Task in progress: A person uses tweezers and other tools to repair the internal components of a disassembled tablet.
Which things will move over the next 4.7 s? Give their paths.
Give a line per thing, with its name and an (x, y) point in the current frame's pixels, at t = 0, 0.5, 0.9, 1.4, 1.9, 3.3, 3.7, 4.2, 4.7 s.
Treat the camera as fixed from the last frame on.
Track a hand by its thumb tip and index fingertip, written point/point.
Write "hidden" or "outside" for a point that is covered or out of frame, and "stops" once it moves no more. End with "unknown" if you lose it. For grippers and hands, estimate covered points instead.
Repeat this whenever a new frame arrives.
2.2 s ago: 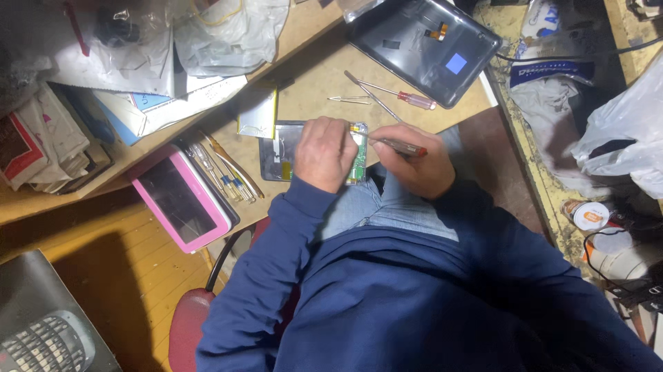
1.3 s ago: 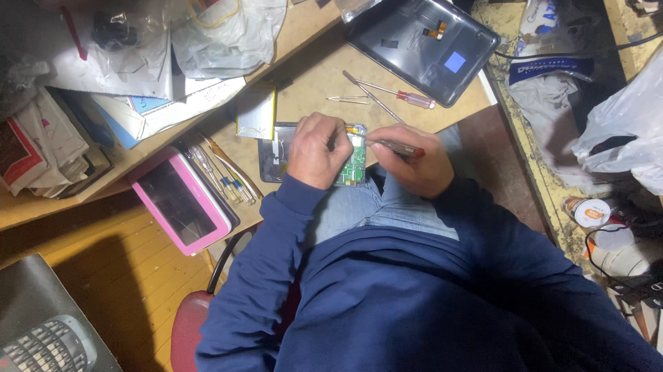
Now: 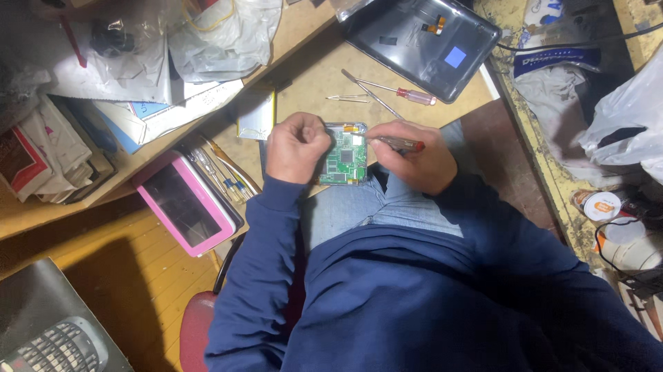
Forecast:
small strip of black tape: hidden hidden hidden (384, 66) hidden (419, 50) (416, 51) (409, 53) (409, 53)
left hand: (323, 135)/(324, 139) (338, 114)/(335, 109) (382, 40)/(378, 32) (374, 67)/(376, 66) (381, 42)/(378, 35) (383, 73)/(397, 62) (392, 67)/(414, 57) (317, 124)/(334, 104) (317, 156)/(323, 143)

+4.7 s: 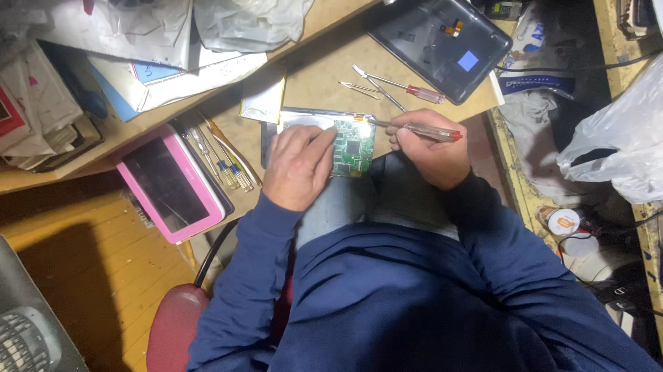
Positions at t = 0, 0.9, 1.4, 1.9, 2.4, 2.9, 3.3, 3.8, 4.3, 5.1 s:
screwdriver with clear handle and orange-red cap: (416, 128) (417, 125) (419, 122) (415, 122) (417, 125) (411, 122) (411, 117) stops
thin metal pry tool: (380, 88) (380, 88) (380, 88) (380, 88) (380, 88) (380, 88) (393, 78) stops
left hand: (329, 146)/(335, 133) (354, 121)/(351, 122) (351, 126)/(354, 118) (354, 130)/(355, 121) (333, 121)/(339, 121) (342, 123)/(352, 121) (338, 124)/(351, 121) (357, 147)/(348, 121) (352, 147)/(349, 121) (350, 147)/(347, 120)
right hand: (397, 133)/(391, 123) (398, 122)/(392, 114) (400, 122)/(394, 115) (398, 126)/(394, 118) (399, 129)/(395, 116) (395, 123)/(386, 113) (396, 117)/(381, 111) (396, 115)/(382, 111) (399, 111)/(382, 109) (401, 108)/(382, 106)

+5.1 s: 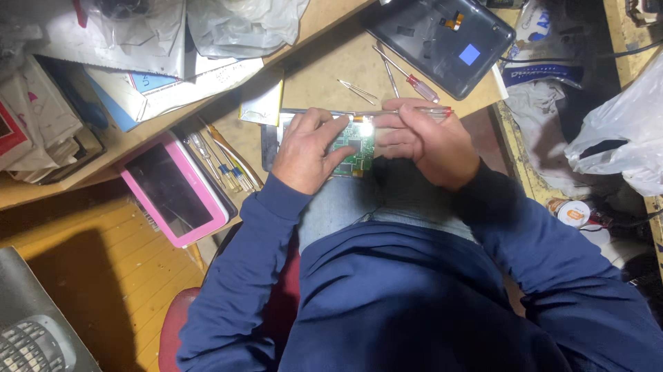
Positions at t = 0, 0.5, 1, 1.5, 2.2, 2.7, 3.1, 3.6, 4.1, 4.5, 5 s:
screwdriver with clear handle and orange-red cap: (410, 112) (411, 130) (403, 117) (411, 116) (405, 123) (406, 124) (406, 124) (408, 123) (407, 123) (409, 124) (433, 124)
left hand: (350, 147)/(347, 120) (351, 134)/(348, 125) (335, 120)/(349, 112) (339, 125)/(359, 115) (343, 135)/(358, 126) (349, 141)/(360, 125) (347, 141)/(359, 124) (346, 145)/(358, 125) (346, 142)/(360, 122) (342, 145)/(356, 129) (389, 176)/(329, 105)
right hand: (400, 106)/(381, 105) (397, 130)/(386, 126) (397, 121)/(384, 107) (400, 115)/(388, 100) (392, 125)/(383, 114) (394, 125)/(383, 114) (394, 127)/(384, 115) (395, 126)/(383, 114) (394, 127)/(383, 115) (397, 129)/(384, 117) (422, 129)/(412, 111)

